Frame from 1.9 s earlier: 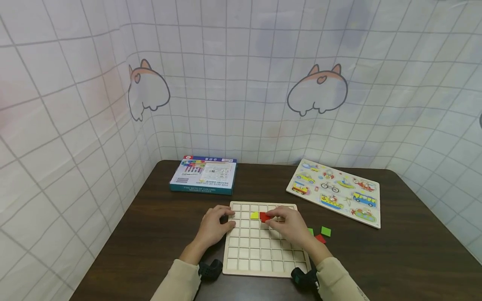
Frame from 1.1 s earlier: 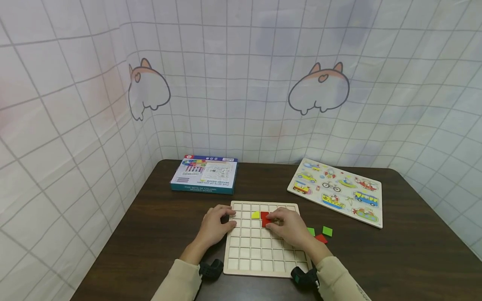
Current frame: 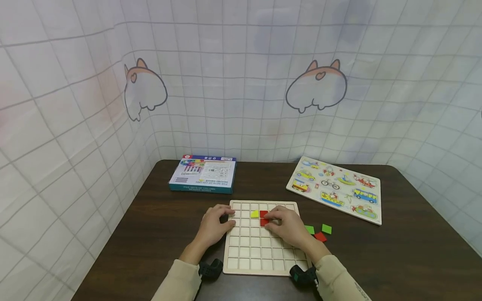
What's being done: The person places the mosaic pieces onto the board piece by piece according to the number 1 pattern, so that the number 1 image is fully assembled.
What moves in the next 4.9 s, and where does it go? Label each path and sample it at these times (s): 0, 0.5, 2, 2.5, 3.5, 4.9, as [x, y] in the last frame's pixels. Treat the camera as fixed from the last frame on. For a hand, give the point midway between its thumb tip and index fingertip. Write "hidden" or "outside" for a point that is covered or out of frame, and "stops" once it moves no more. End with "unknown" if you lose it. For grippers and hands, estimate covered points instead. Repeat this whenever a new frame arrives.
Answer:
red square mosaic tile: [321, 237] [321, 237] [321, 237] [321, 237] [316, 233] [318, 227]
right hand: [263, 220] [264, 218] [316, 212] [316, 226] [313, 231] [314, 224]

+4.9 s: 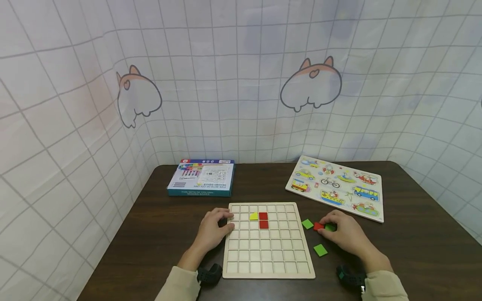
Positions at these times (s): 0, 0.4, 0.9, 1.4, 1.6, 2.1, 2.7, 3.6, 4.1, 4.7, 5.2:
red square mosaic tile: [319, 227] [320, 223] [321, 220] [307, 219] [299, 222] [283, 228] [270, 233] [266, 233] stops
right hand: [315, 224] [317, 222] [317, 217] [303, 217] [295, 220] [279, 226] [267, 231] [263, 231] stops

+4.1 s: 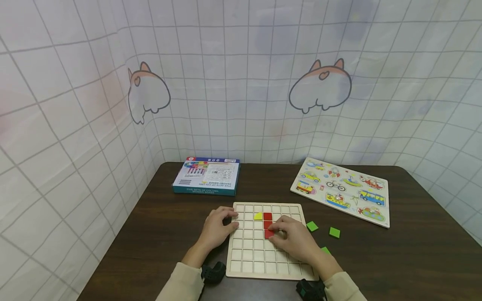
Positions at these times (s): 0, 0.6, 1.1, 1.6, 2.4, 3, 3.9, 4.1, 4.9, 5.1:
right hand: [267, 231] [267, 231] [266, 231] [266, 231] [301, 215] [310, 219] [311, 220] [312, 221] [314, 217] [311, 214]

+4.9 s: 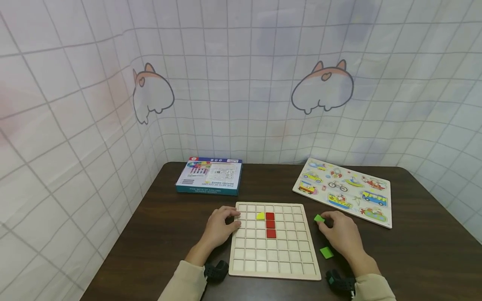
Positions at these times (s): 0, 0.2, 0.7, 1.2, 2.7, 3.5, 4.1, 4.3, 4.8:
green square mosaic tile: [319, 219] [317, 217] [294, 222] [276, 230] [262, 242] stops
right hand: [316, 217] [313, 214] [290, 219] [273, 229] [259, 239] [259, 239] [267, 230] [276, 223] [308, 214]

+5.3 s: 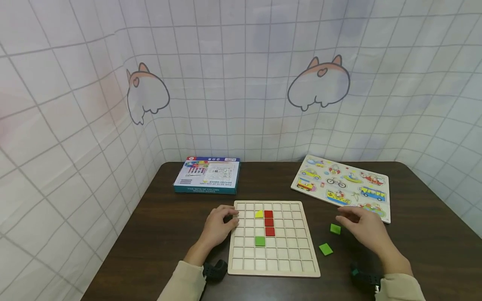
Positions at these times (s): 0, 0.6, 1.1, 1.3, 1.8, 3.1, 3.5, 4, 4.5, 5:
green square mosaic tile: [335, 228] [335, 229] [334, 228] [333, 226] [331, 225] [296, 227] [287, 233] [275, 241] stops
right hand: [332, 211] [333, 225] [330, 226] [329, 225] [327, 224] [294, 227] [284, 232] [273, 239] stops

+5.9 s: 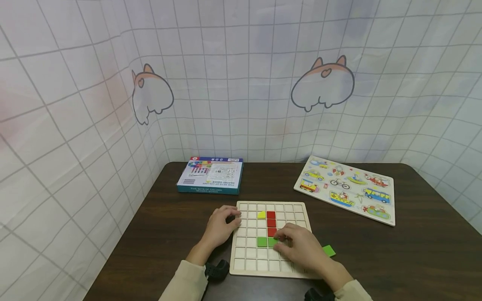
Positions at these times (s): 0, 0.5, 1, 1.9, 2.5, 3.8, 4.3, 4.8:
green square mosaic tile: [328, 251] [328, 251] [328, 251] [328, 251] [323, 248] [317, 236] [303, 236] [293, 240]
right hand: [273, 239] [291, 222] [314, 216] [329, 236] [322, 241] [313, 233] [300, 233] [289, 238]

